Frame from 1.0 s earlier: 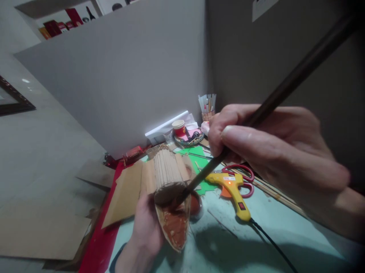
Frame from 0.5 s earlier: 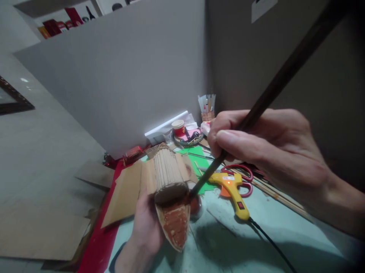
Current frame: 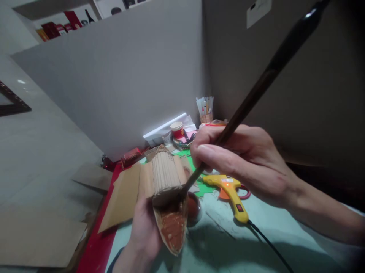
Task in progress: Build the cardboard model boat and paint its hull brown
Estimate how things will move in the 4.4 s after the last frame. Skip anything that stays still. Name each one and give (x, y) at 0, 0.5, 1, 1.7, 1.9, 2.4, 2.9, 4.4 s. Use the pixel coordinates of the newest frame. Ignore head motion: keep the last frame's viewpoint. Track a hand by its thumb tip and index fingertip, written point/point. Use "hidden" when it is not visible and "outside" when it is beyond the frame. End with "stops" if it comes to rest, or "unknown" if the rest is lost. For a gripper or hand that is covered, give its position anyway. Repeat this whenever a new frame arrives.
cardboard model boat: (168, 196) (162, 195) (161, 193) (164, 195) (164, 194) (164, 193) (163, 191) (159, 184)
long dark paintbrush: (242, 112) (243, 123) (240, 124) (238, 119) (239, 120) (238, 127) (238, 128) (242, 136)
left hand: (163, 188)/(176, 179) (155, 192)/(164, 178) (153, 191)/(164, 178) (155, 188)/(173, 181) (156, 192)/(169, 179) (153, 191)/(164, 177) (149, 185)/(159, 173) (143, 185)/(151, 172)
right hand: (197, 147)/(208, 168) (205, 135)/(207, 157) (208, 129)/(210, 152) (196, 149)/(203, 170) (199, 145)/(212, 169) (205, 138)/(209, 162) (200, 144)/(209, 168) (197, 155)/(203, 176)

